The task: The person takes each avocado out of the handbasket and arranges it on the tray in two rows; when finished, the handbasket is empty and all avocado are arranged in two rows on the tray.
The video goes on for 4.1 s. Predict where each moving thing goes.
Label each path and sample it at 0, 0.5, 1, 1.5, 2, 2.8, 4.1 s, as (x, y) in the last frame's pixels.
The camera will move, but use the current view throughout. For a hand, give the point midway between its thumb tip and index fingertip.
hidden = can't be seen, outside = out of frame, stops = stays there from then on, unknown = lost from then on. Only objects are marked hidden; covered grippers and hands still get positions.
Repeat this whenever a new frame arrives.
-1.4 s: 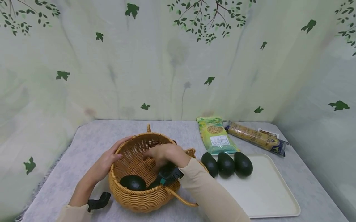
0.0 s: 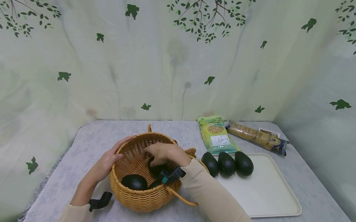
dark green avocado: (157, 166) (154, 165) (153, 165) (147, 165) (146, 161) (153, 162) (169, 158)
right hand: (142, 162) (142, 167) (142, 166) (135, 163) (133, 158) (141, 159) (161, 153)

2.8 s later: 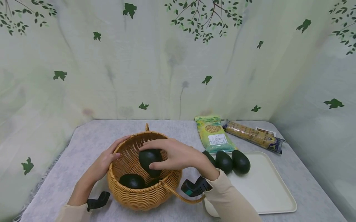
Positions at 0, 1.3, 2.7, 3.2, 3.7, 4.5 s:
dark green avocado: (151, 162) (167, 157) (200, 162) (210, 167) (221, 174) (218, 188)
right hand: (140, 158) (159, 153) (192, 158) (203, 161) (212, 168) (209, 183)

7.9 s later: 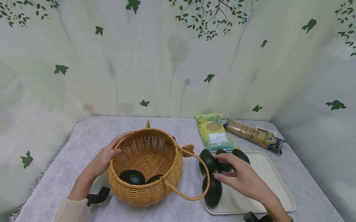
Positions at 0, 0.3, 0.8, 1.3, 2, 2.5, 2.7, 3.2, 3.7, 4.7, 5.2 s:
dark green avocado: (132, 178) (132, 178) (132, 178) (132, 178) (132, 178) (132, 178) (132, 178) (132, 178) (133, 178) (140, 174) (143, 172)
right hand: (209, 167) (197, 158) (176, 150) (156, 147) (136, 152) (129, 161) (128, 164) (121, 165) (128, 174) (132, 170) (133, 171)

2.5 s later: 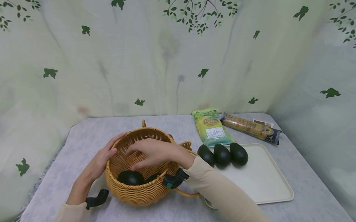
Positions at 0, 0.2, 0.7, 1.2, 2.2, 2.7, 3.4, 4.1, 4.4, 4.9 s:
dark green avocado: (131, 179) (131, 179) (131, 179) (130, 179) (138, 174) (141, 172) (143, 169) (138, 168) (136, 165) (135, 162)
right hand: (124, 163) (124, 166) (117, 167) (124, 176) (128, 171) (130, 172) (133, 169) (126, 166) (126, 163) (126, 161)

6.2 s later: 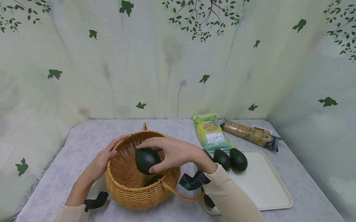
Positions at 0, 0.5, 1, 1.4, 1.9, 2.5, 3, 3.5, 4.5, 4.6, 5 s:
dark green avocado: (147, 160) (152, 161) (157, 160) (164, 159) (176, 159) (189, 160) (202, 162) (211, 164) (230, 178) (231, 180) (232, 186)
right hand: (138, 159) (143, 159) (149, 158) (157, 157) (169, 157) (184, 158) (196, 161) (206, 163) (223, 175) (224, 176) (226, 181)

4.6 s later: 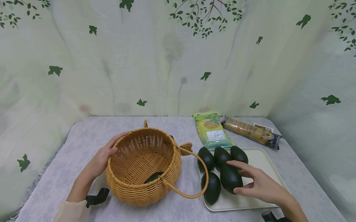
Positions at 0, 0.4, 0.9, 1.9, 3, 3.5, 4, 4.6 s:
dark green avocado: (231, 178) (232, 184) (231, 188) stops
right hand: (224, 174) (226, 179) (225, 183) (226, 183) (226, 181) (226, 177) (222, 162) (195, 145)

